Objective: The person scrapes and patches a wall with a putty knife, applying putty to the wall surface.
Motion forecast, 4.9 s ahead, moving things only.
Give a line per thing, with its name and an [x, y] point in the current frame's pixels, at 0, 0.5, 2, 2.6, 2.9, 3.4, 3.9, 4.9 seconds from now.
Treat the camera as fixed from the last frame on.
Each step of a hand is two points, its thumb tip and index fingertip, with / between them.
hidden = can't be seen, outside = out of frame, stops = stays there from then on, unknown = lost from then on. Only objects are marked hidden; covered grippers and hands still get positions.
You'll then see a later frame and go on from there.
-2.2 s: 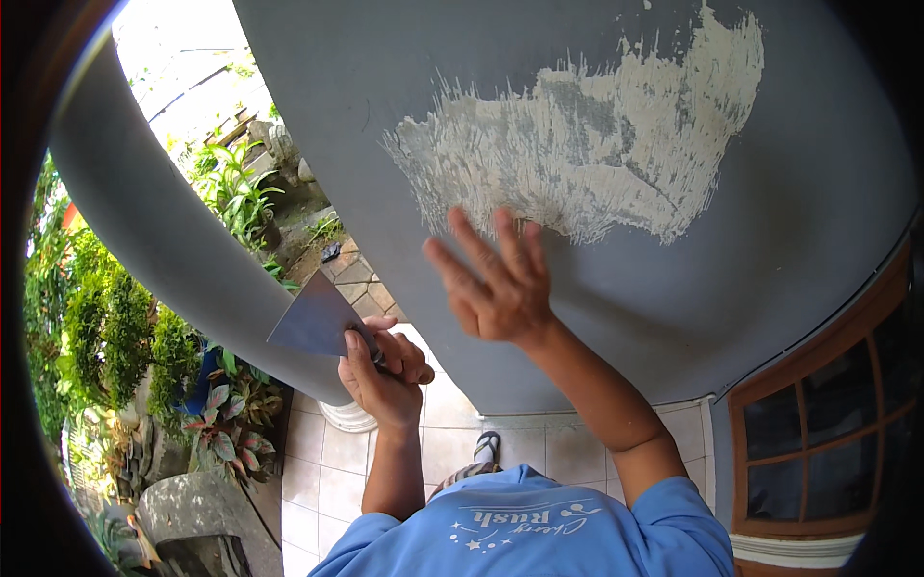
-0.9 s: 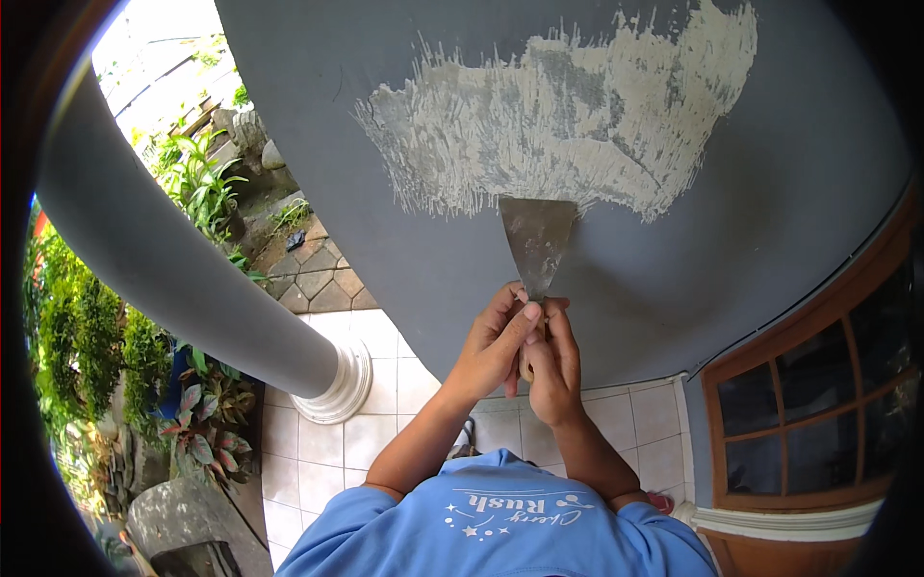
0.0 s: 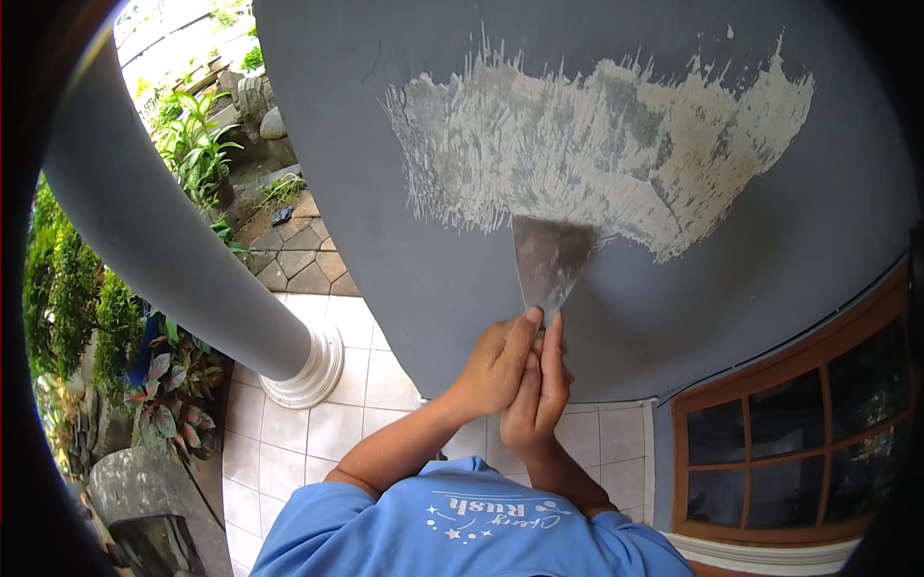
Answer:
metal putty knife with wooden handle: [550, 271] [543, 263] [549, 240] [543, 276] [546, 258] [558, 293] [535, 248] [545, 264]
left hand: [527, 304]/[554, 345] [521, 300]/[550, 345] [525, 285]/[556, 333] [519, 305]/[549, 345] [519, 292]/[556, 337] [526, 321]/[555, 359] [520, 283]/[554, 323] [523, 296]/[548, 339]
right hand: [533, 354]/[548, 304] [526, 351]/[550, 303] [525, 340]/[553, 292] [519, 357]/[551, 308] [521, 361]/[552, 298] [529, 385]/[553, 330] [536, 342]/[558, 282] [523, 357]/[550, 300]

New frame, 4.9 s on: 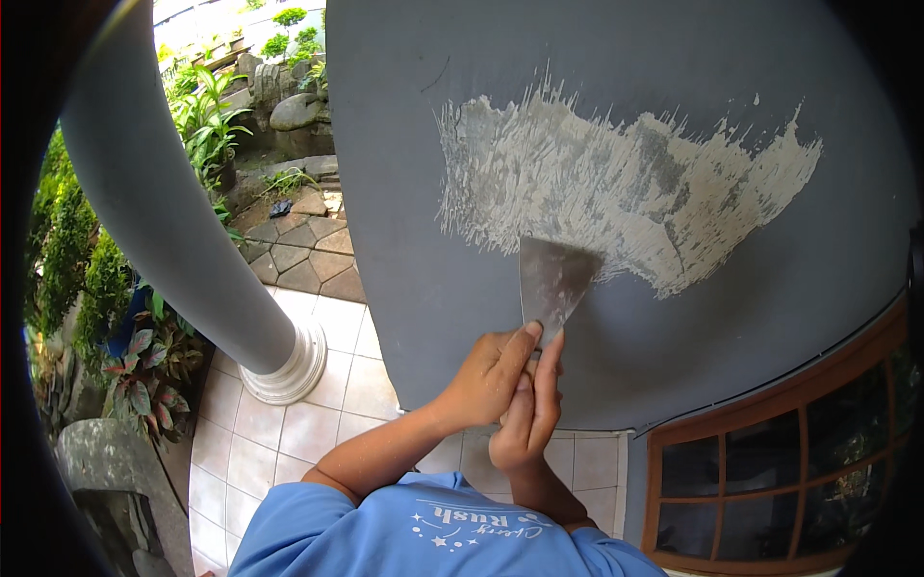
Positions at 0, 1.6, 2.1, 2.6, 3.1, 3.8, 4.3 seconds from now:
metal putty knife with wooden handle: [552, 290] [536, 271] [536, 304] [528, 267] [541, 309] [528, 292] [526, 283]
left hand: [529, 318]/[547, 361] [521, 294]/[545, 338] [516, 322]/[543, 368] [514, 302]/[543, 356] [525, 331]/[542, 378] [511, 309]/[524, 356] [509, 303]/[524, 358]
right hand: [522, 377]/[552, 325] [526, 353]/[537, 302] [515, 385]/[546, 333] [508, 364]/[536, 311] [521, 390]/[551, 340] [496, 375]/[537, 325] [493, 366]/[539, 318]

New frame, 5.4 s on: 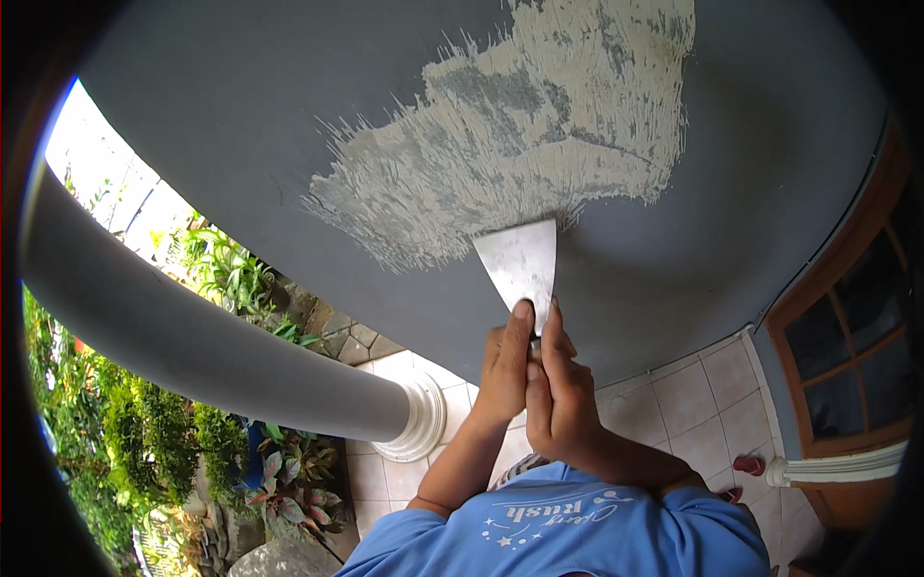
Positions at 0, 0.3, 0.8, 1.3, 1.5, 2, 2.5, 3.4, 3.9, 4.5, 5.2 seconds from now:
metal putty knife with wooden handle: [523, 274] [520, 261] [528, 286] [529, 285] [527, 277] [503, 242] [525, 284] [523, 241] [532, 275] [511, 241] [533, 269]
left hand: [515, 299]/[561, 337] [513, 293]/[561, 332] [516, 310]/[563, 343] [521, 305]/[565, 338] [517, 300]/[563, 336] [502, 276]/[554, 313] [514, 297]/[560, 327] [512, 275]/[572, 320] [513, 292]/[570, 331] [505, 274]/[565, 318] [486, 293]/[555, 299]
right hand: [532, 368]/[548, 302] [530, 357]/[550, 291] [533, 374]/[551, 310] [539, 368]/[555, 307] [540, 368]/[556, 304] [531, 350]/[540, 286] [534, 360]/[548, 299] [539, 344]/[555, 281] [543, 361]/[553, 296] [539, 345]/[548, 281] [539, 357]/[543, 287]

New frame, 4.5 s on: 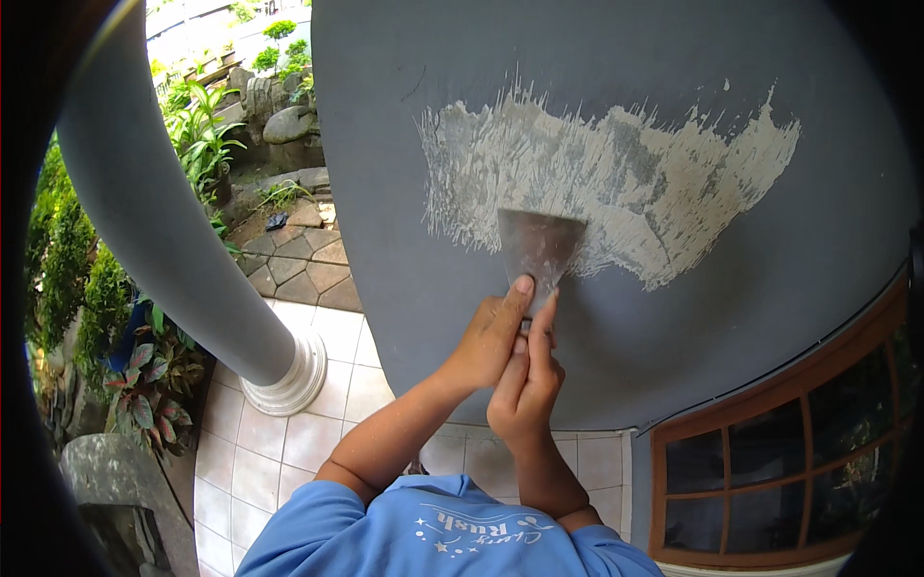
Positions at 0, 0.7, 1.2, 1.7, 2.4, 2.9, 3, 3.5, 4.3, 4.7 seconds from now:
metal putty knife with wooden handle: [537, 261] [548, 293] [548, 285] [562, 301] [568, 312] [567, 309] [569, 294] [549, 294] [555, 308] [553, 308]
left hand: [522, 285]/[545, 345] [490, 292]/[538, 326] [542, 365]/[585, 413] [470, 298]/[529, 291] [555, 342]/[564, 322] [564, 329]/[581, 348] [567, 320]/[582, 342] [539, 308]/[562, 340] [546, 320]/[564, 366] [541, 317]/[560, 361]
right hand: [515, 356]/[544, 309] [516, 366]/[550, 310] [547, 357]/[553, 306] [559, 372]/[569, 316] [554, 382]/[572, 339] [560, 372]/[579, 328] [564, 359]/[580, 317] [536, 358]/[557, 312] [528, 374]/[564, 331] [521, 370]/[560, 329]

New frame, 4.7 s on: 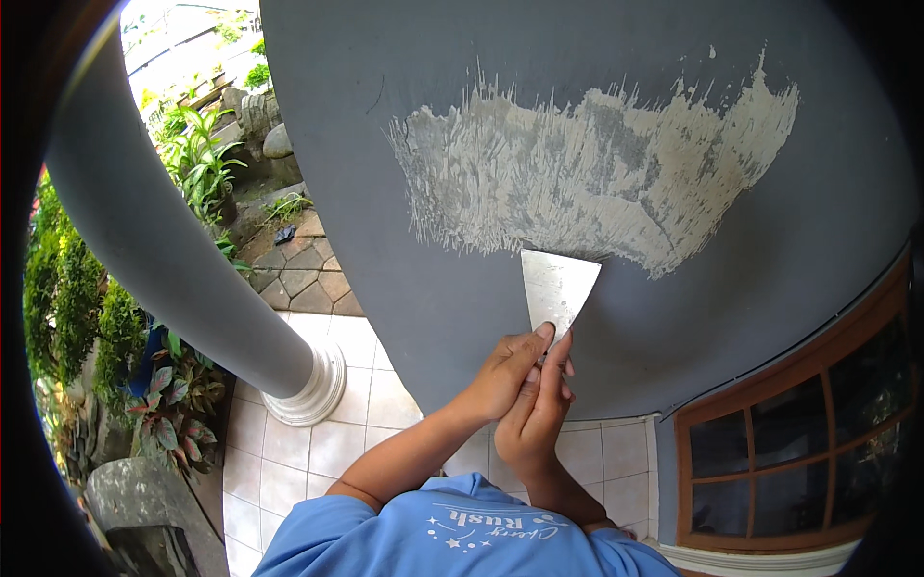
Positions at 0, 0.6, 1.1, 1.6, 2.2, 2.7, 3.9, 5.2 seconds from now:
metal putty knife with wooden handle: [554, 299] [543, 258] [535, 296] [536, 254] [539, 295] [540, 274] [534, 271] [545, 298]
left hand: [542, 311]/[566, 354] [529, 293]/[564, 341] [520, 314]/[547, 354] [528, 287]/[558, 330] [528, 311]/[554, 359] [528, 303]/[555, 355] [520, 301]/[548, 357] [536, 321]/[552, 369]
right hand: [526, 366]/[564, 320] [523, 350]/[557, 297] [509, 368]/[546, 322] [527, 336]/[555, 285] [518, 365]/[559, 317] [515, 360]/[558, 309] [504, 365]/[552, 308] [520, 378]/[553, 326]

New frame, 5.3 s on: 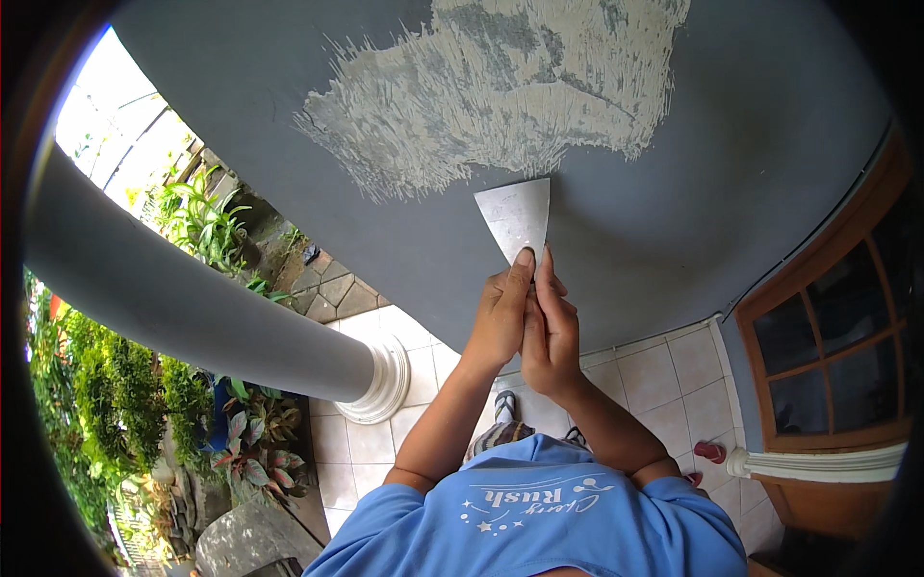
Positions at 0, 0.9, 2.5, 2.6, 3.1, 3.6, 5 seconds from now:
metal putty knife with wooden handle: [520, 228] [523, 205] [506, 191] [508, 204] [529, 227] [522, 181] [539, 224]
left hand: [518, 257]/[555, 294] [520, 225]/[557, 275] [516, 232]/[555, 283] [510, 231]/[551, 278] [521, 240]/[557, 292] [519, 207]/[560, 257] [534, 234]/[571, 239]
right hand: [527, 311]/[538, 256] [526, 286]/[548, 226] [520, 283]/[544, 219] [519, 293]/[544, 227] [524, 304]/[554, 242] [526, 270]/[553, 207] [545, 309]/[560, 257]

